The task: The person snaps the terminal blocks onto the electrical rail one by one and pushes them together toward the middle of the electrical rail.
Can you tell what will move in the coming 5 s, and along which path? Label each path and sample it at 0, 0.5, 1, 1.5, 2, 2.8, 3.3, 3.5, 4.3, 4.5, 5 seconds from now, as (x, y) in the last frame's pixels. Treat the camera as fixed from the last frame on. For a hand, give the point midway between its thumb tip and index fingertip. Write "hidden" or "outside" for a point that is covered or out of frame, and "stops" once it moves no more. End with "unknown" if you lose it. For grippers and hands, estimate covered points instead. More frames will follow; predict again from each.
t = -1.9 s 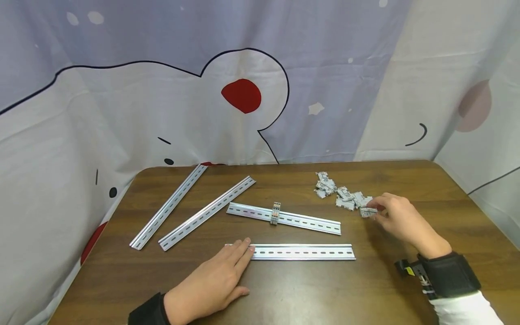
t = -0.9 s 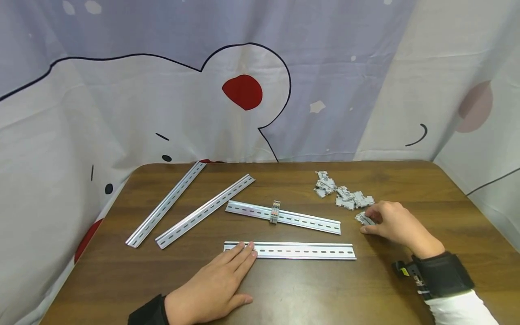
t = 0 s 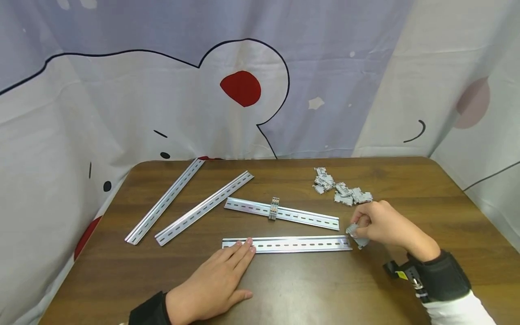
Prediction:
small gray terminal block: (357, 235) (355, 239) (351, 239) (350, 241) (344, 241) (343, 241) (323, 242) (314, 242) (284, 242) stops
right hand: (349, 228) (347, 231) (345, 231) (344, 231) (337, 232) (341, 238) (321, 238) (312, 239) (281, 240) (281, 239) (328, 196)

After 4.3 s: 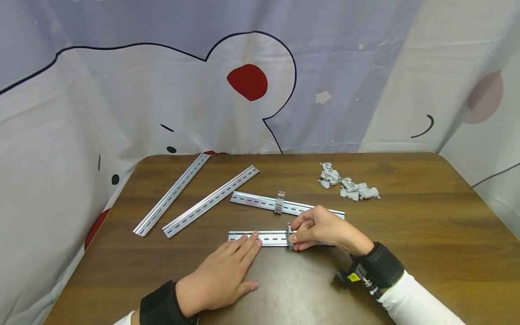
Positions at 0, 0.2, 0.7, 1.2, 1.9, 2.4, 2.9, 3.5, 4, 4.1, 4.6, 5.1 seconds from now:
small gray terminal block: (364, 190) (364, 190) (364, 189) (364, 189) (366, 197) (369, 218) (367, 237) (356, 236) (354, 238) stops
right hand: (287, 234) (287, 233) (335, 191) (358, 189) (361, 192) (363, 214) (360, 229) (350, 229) (349, 229) (348, 228) (349, 225) (344, 231)

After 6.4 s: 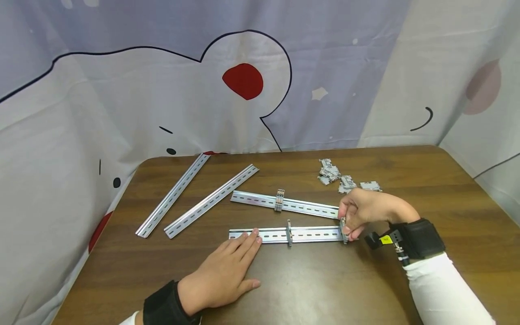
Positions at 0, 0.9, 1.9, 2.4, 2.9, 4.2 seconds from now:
small gray terminal block: (344, 231) (297, 233) (290, 233) stops
small gray terminal block: (348, 181) (348, 181) (348, 181) (348, 181) (349, 181) (357, 222)
right hand: (338, 225) (293, 227) (286, 226) (316, 189) (343, 180) (351, 211)

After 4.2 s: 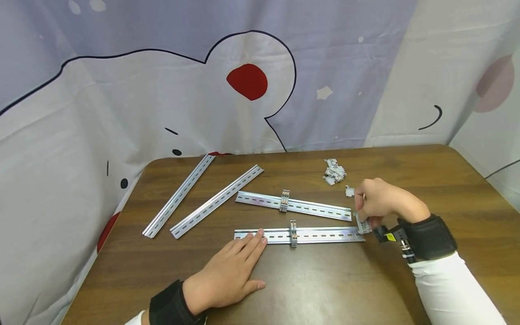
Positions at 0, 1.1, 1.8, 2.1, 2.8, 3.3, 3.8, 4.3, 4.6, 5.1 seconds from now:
slotted silver metal rail: (299, 236) (299, 236) (299, 236) (299, 236) (299, 236) (299, 236) (299, 236) (299, 236) (299, 236) (300, 225)
small gray terminal block: (292, 234) (292, 234) (292, 234) (292, 234) (292, 234) (292, 234) (292, 234) (292, 234) (292, 234) (294, 223)
small gray terminal block: (295, 234) (295, 234) (295, 234) (295, 234) (295, 234) (295, 234) (295, 234) (295, 234) (295, 234) (297, 223)
small gray terminal block: (363, 223) (355, 232) (356, 232) (355, 232) (331, 231) (312, 232) (300, 233) (298, 233) (298, 233) (300, 223)
right hand: (358, 212) (350, 213) (355, 227) (351, 227) (329, 227) (311, 229) (299, 229) (295, 229) (300, 228) (318, 231)

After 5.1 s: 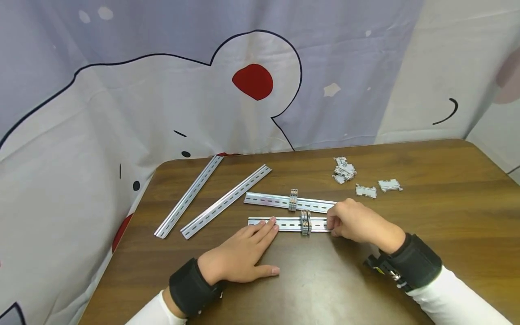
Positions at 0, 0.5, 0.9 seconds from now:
slotted silver metal rail: (309, 225) (314, 205) (313, 205)
silver rail with mounted terminal blocks: (301, 204) (301, 190) (300, 191)
small gray terminal block: (302, 223) (306, 202) (305, 203)
small gray terminal block: (306, 223) (309, 202) (309, 203)
small gray terminal block: (309, 223) (312, 202) (312, 203)
left hand: (277, 244) (281, 223) (270, 212)
right hand: (328, 230) (330, 209) (325, 192)

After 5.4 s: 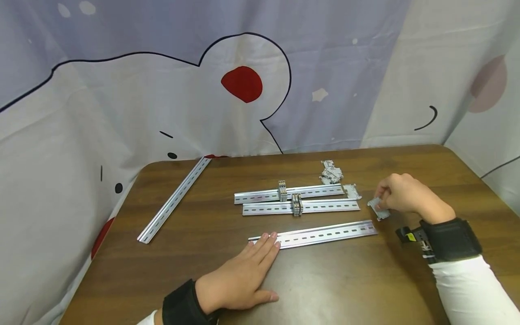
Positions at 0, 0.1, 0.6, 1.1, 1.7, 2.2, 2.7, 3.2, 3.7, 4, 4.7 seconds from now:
small gray terminal block: (379, 209) (380, 212) (376, 225) (371, 225) (370, 225) (371, 222) (359, 224) (344, 226) (317, 231) (308, 233) (308, 232)
right hand: (371, 203) (371, 207) (368, 218) (365, 208) (359, 203) (364, 215) (356, 221) (339, 222) (314, 226) (305, 228) (307, 215)

